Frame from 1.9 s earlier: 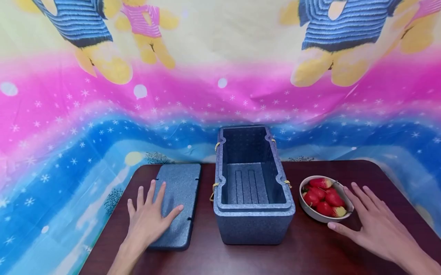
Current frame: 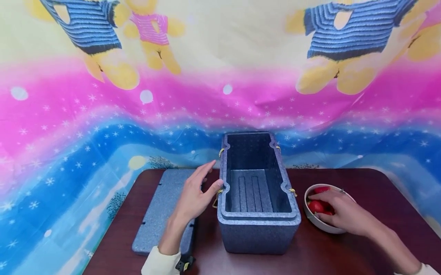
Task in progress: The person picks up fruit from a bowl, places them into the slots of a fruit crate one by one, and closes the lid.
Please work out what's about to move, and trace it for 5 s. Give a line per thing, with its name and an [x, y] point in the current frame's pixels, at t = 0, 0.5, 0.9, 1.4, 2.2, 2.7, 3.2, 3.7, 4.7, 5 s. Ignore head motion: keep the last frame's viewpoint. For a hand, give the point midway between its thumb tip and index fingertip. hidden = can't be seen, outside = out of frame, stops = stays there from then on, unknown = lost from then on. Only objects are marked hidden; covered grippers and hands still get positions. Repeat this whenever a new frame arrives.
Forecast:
red cherry: [316, 206] [318, 197] [317, 186] [312, 171] [284, 163] [262, 163] [249, 170] [245, 180] [241, 166] [241, 171]
right hand: [316, 209] [319, 199] [318, 188] [314, 173] [285, 164] [264, 165] [251, 172] [245, 184] [241, 168] [242, 168]

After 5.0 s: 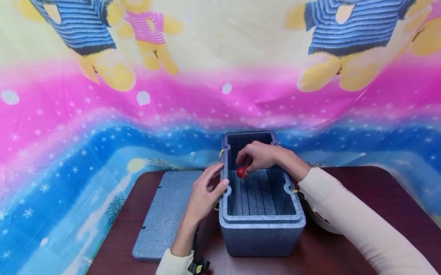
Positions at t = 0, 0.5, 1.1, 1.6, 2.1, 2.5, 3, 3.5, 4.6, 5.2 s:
red cherry: [242, 173] [238, 196] stops
red cherry: [333, 217] [333, 217] [333, 217] [333, 217] [328, 214] [325, 203] [319, 183] [304, 162] [276, 143] [263, 145]
right hand: [243, 169] [260, 148] [312, 174] [333, 213] [331, 216] [329, 205] [323, 185] [309, 165] [281, 144] [266, 146]

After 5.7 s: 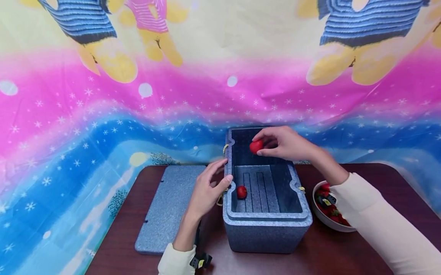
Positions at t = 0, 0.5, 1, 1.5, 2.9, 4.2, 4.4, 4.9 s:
red cherry: [256, 147] [250, 157] [251, 162] [256, 169] stops
red cherry: [350, 203] [350, 203] [350, 203] [350, 203] [350, 203] [350, 200] [352, 198] [349, 183]
right hand: [258, 148] [251, 160] [252, 165] [260, 151] [342, 183] [351, 202] [354, 199] [351, 187]

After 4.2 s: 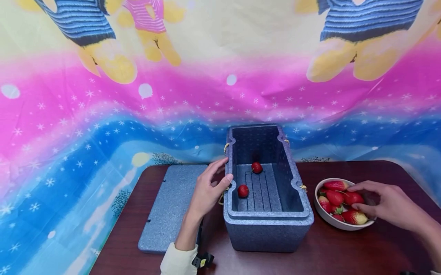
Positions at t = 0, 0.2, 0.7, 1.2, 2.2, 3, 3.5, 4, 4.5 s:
red cherry: [353, 199] [354, 196] [351, 181] [335, 158] [290, 139] [264, 146] [254, 150] [252, 158] [253, 162]
right hand: [354, 200] [357, 197] [353, 185] [337, 162] [292, 141] [265, 148] [254, 153] [253, 160] [253, 163]

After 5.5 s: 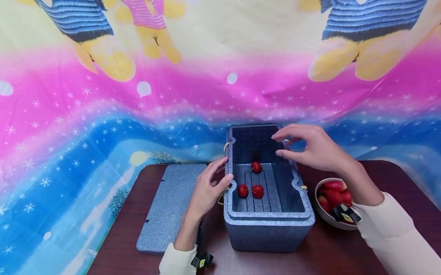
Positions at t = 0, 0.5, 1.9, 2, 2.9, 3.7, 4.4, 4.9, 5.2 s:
elongated red strawberry: [335, 186] [335, 186] [335, 186] [335, 186] [334, 187] [335, 173] [315, 151] [291, 141] [280, 143]
right hand: [278, 147] [308, 157] [342, 181] [341, 182] [336, 187] [339, 175] [319, 154] [296, 143] [284, 144]

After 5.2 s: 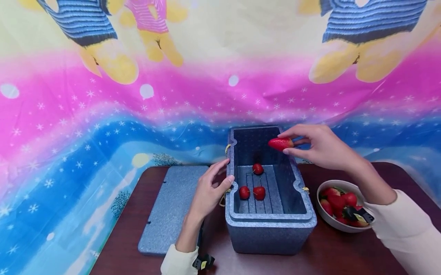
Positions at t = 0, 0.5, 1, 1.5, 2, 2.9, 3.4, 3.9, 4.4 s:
elongated red strawberry: [280, 144] [264, 150] [256, 151] [252, 152] [254, 157] [254, 177] stops
right hand: [285, 145] [267, 151] [259, 153] [253, 154] [255, 159] [275, 142] [306, 156] [327, 174] [337, 184]

